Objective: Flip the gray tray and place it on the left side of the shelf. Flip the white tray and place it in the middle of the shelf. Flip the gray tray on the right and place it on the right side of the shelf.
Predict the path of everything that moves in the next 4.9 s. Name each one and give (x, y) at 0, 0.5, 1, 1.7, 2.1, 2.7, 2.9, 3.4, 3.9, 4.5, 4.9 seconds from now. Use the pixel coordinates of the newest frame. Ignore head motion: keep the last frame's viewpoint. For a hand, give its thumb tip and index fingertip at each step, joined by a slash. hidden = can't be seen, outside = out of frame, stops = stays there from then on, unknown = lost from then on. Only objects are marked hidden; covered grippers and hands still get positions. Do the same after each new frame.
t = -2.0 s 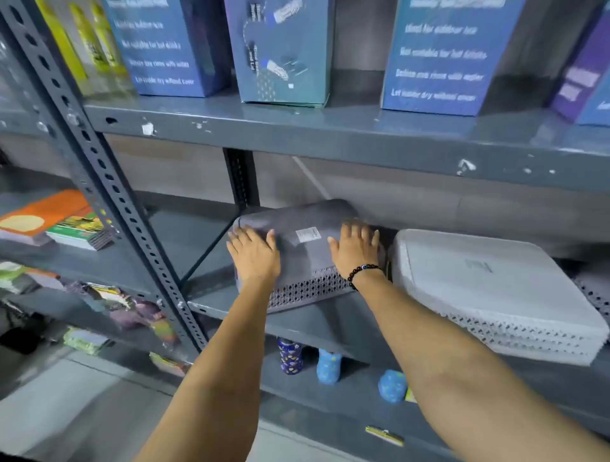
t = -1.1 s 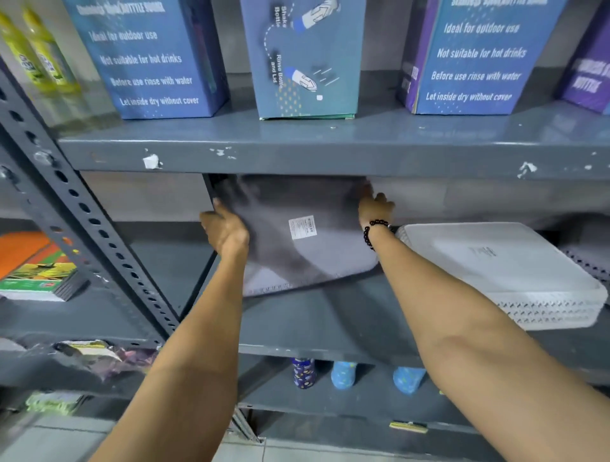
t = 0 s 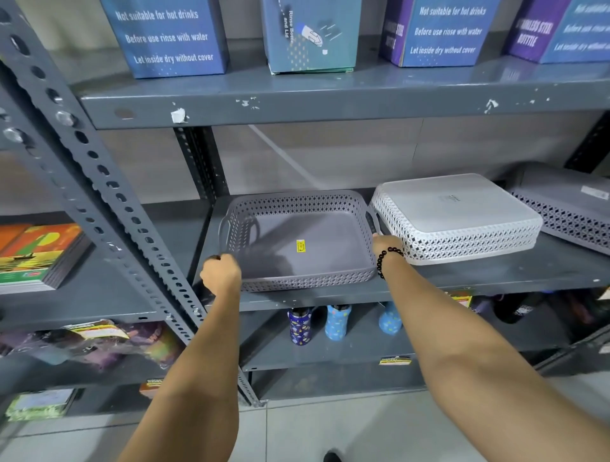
white perforated plastic tray: (456, 216) (456, 216) (446, 221) (445, 191) (450, 208) (442, 230) (438, 232) (441, 231) (422, 233) stops
gray perforated plastic tray: (567, 203) (567, 203) (567, 203) (567, 203) (567, 203) (567, 203) (567, 203) (567, 203) outside outside outside
left hand: (221, 262)/(223, 265) (289, 215)/(276, 210) (407, 186)/(389, 193) (400, 165)/(390, 172) (388, 185)/(374, 205) (392, 246)/(390, 241) (392, 246)/(379, 232) (420, 230)/(404, 214) (538, 183)/(521, 178) (563, 168)/(517, 178) (553, 148)/(529, 160)
right hand: (378, 235)/(385, 244) (388, 213)/(390, 209) (495, 194)/(502, 189) (544, 157)/(522, 178) (556, 183)/(527, 197) (529, 226)/(519, 229) (527, 226)/(517, 228) (539, 217)/(530, 223) outside outside outside

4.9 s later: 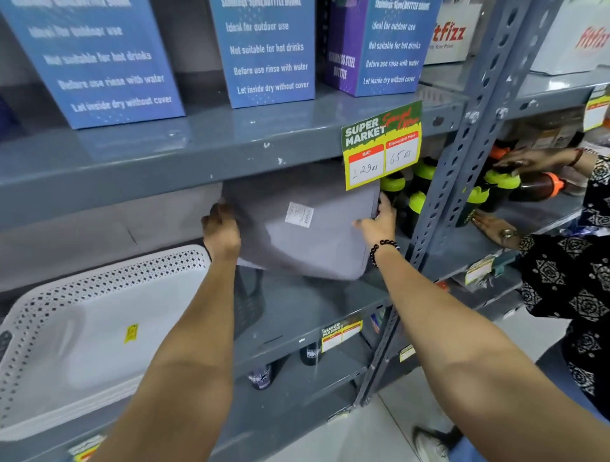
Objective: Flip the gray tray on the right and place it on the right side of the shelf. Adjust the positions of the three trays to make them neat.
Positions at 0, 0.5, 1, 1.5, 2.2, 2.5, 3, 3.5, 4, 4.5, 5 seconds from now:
white perforated plastic tray: (107, 335) (107, 335) (107, 335) (107, 335) (123, 327) (139, 324) (138, 325) (141, 321) (140, 321) (141, 326) (142, 327)
gray perforated plastic tray: (299, 221) (295, 236) (300, 264) (299, 265) (308, 264) stops
left hand: (215, 206)/(219, 215) (199, 235)/(213, 251) (222, 285)/(213, 287) (221, 294)/(214, 287) (53, 323)/(29, 327) outside outside outside outside outside outside
right hand: (356, 225)/(374, 200) (397, 209)/(378, 225) (386, 251)/(384, 256) (364, 260)/(382, 252) (222, 271)/(229, 260) (210, 276)/(214, 257) (205, 276)/(218, 253) (217, 279)/(216, 254) (219, 283)/(212, 254) (221, 288)/(214, 256) (222, 290)/(214, 258)

